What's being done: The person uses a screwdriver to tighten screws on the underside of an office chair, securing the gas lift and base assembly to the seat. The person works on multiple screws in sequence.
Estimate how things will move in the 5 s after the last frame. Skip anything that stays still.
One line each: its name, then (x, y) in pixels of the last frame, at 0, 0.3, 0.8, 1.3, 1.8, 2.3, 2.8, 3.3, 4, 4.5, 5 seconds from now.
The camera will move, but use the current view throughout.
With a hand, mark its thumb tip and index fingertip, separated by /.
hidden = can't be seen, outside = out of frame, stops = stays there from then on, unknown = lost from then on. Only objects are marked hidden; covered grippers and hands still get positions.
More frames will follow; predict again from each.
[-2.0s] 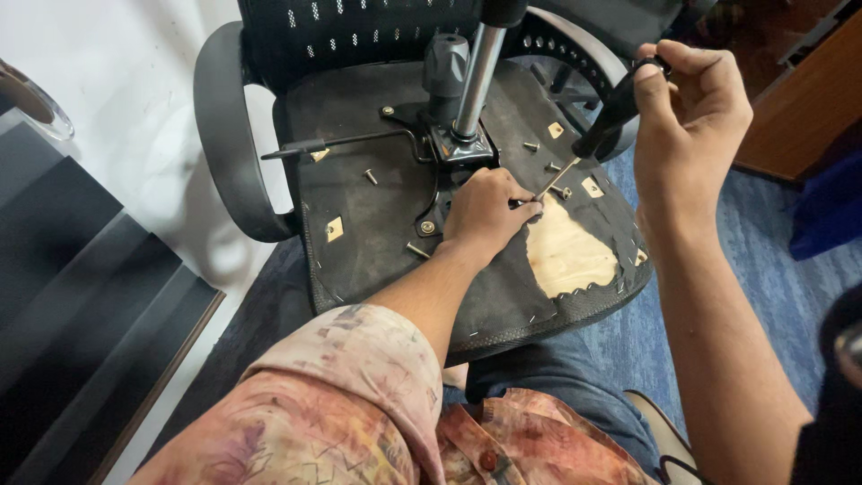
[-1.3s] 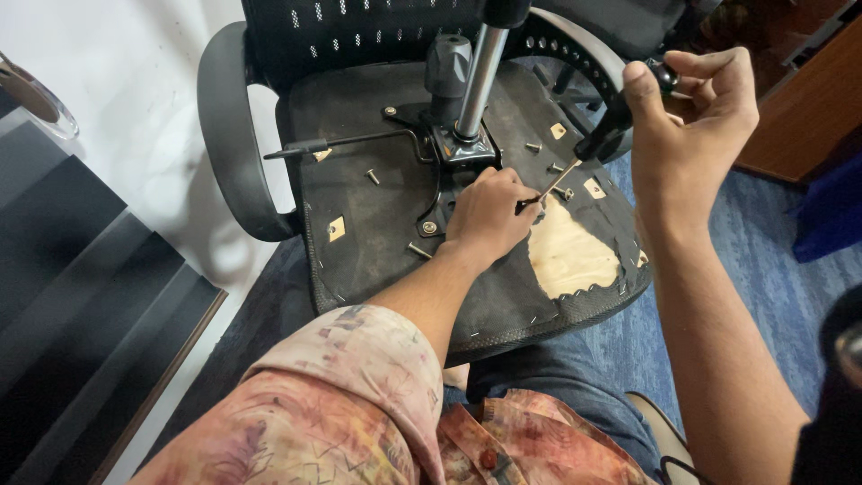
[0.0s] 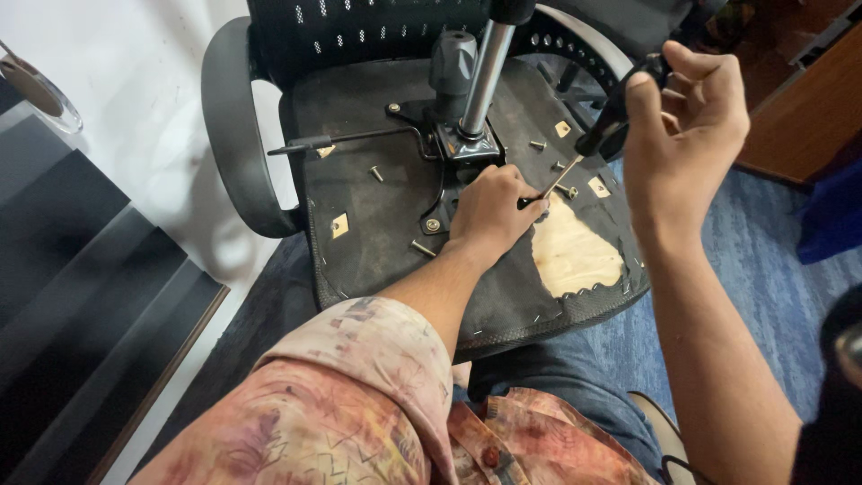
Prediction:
right hand: (644, 75)/(667, 65) (645, 72)/(669, 58) (656, 62)/(667, 68) (658, 60)/(666, 71) (649, 58)/(657, 64) (662, 64)/(672, 74) (661, 57)/(672, 71) (657, 65)/(670, 74) (645, 68)/(672, 84) (644, 59)/(666, 74) (655, 74)/(663, 78)

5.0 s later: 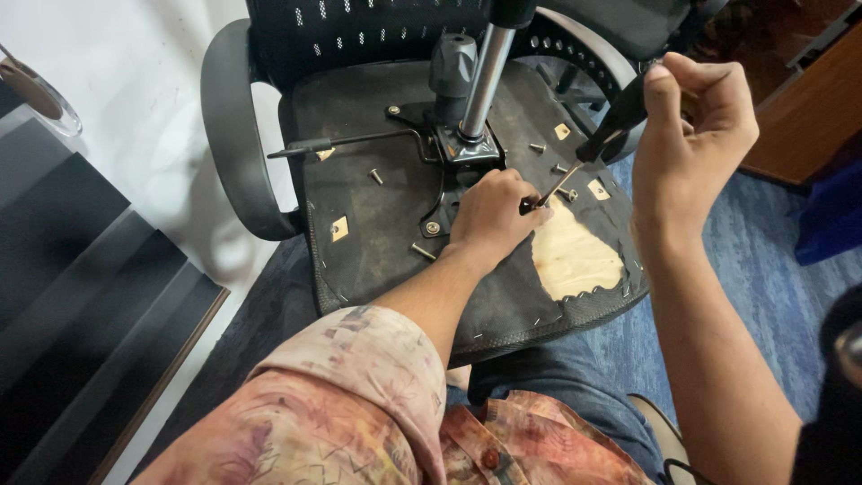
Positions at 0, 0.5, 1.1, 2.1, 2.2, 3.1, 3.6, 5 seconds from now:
right hand: (659, 77)/(667, 82) (670, 70)/(677, 72) (651, 73)/(672, 82) (653, 57)/(677, 76) (656, 68)/(669, 80) (635, 75)/(649, 64) (629, 62)/(653, 59) (643, 62)/(652, 65)

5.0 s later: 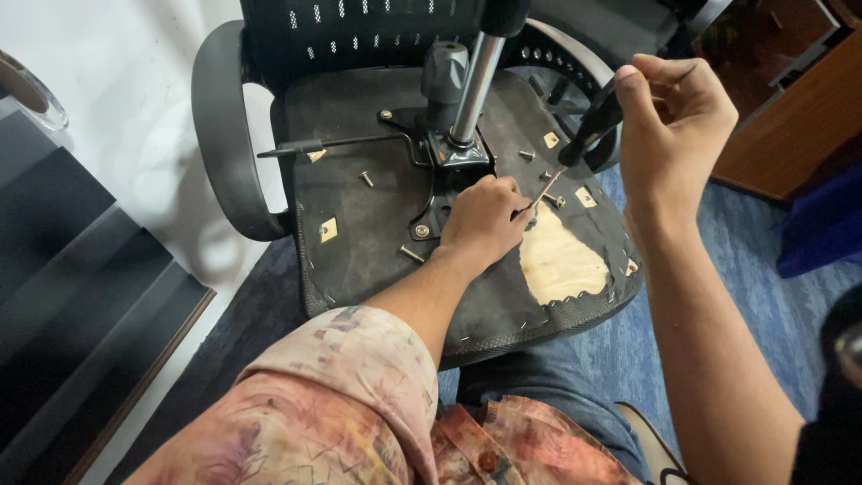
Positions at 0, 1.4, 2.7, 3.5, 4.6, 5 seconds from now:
right hand: (627, 70)/(636, 73) (613, 77)/(625, 62) (630, 83)/(640, 83) (630, 69)/(636, 70) (618, 76)/(630, 73) (609, 80)/(625, 72)

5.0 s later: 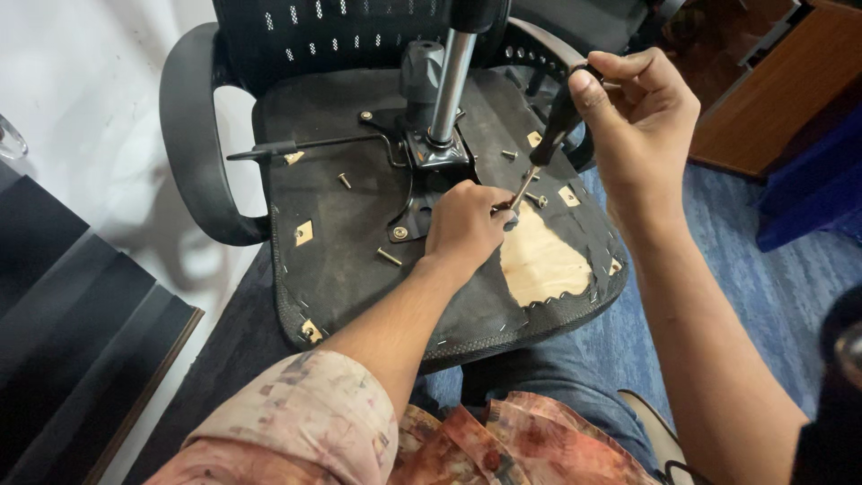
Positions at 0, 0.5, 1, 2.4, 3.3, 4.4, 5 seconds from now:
right hand: (577, 75)/(592, 67) (580, 73)/(600, 74) (588, 62)/(605, 66) (588, 80)/(610, 85) (586, 79)/(608, 80) (601, 84)/(608, 84) (590, 74)/(609, 65)

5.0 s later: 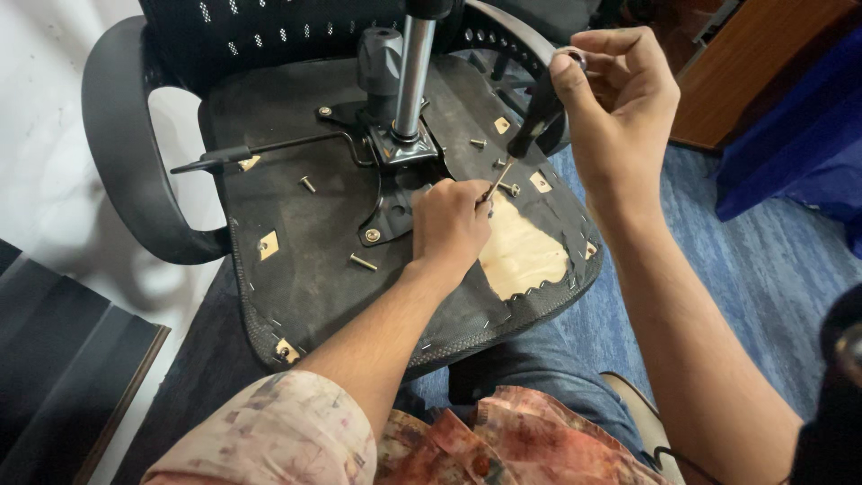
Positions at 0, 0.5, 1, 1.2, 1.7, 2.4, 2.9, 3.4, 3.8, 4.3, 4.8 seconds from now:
right hand: (558, 55)/(577, 46) (548, 55)/(566, 53) (532, 74)/(546, 48) (528, 78)/(552, 59) (537, 89)/(563, 60) (531, 79)/(550, 43) (544, 62)/(565, 36) (546, 71)/(568, 46) (534, 72)/(554, 42) (529, 79)/(542, 45) (540, 79)/(564, 46)

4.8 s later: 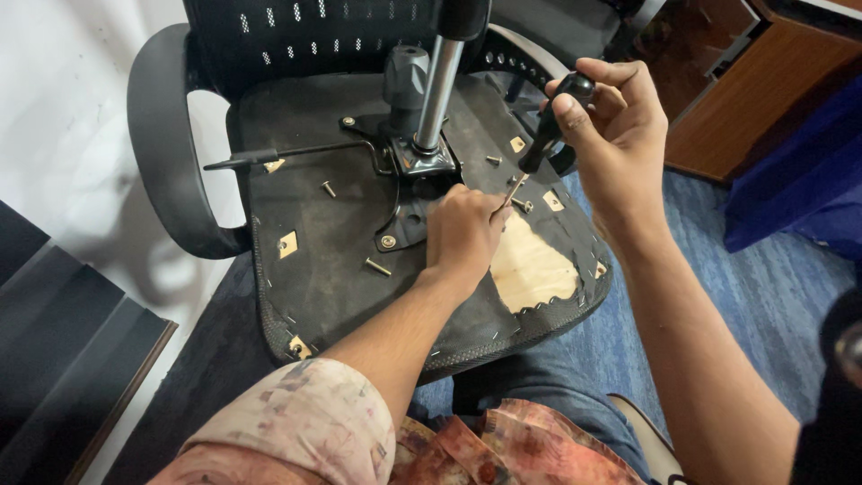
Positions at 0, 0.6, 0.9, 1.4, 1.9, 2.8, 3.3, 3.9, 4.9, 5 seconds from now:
left hand: (510, 209)/(502, 213) (512, 209)/(503, 211) (514, 208)/(505, 210) (511, 211)/(505, 213) (511, 211)/(502, 215) (518, 193)/(508, 200) (511, 194)/(500, 203) (510, 198)/(501, 205) (485, 216)/(497, 211) (492, 210)/(498, 210)
right hand: (559, 103)/(583, 74) (554, 98)/(571, 70) (549, 96)/(568, 67) (555, 94)/(581, 77) (554, 101)/(573, 83) (549, 94)/(578, 72) (535, 93)/(555, 69) (545, 80)/(566, 73) (566, 85)/(572, 82) (565, 83)/(567, 76)

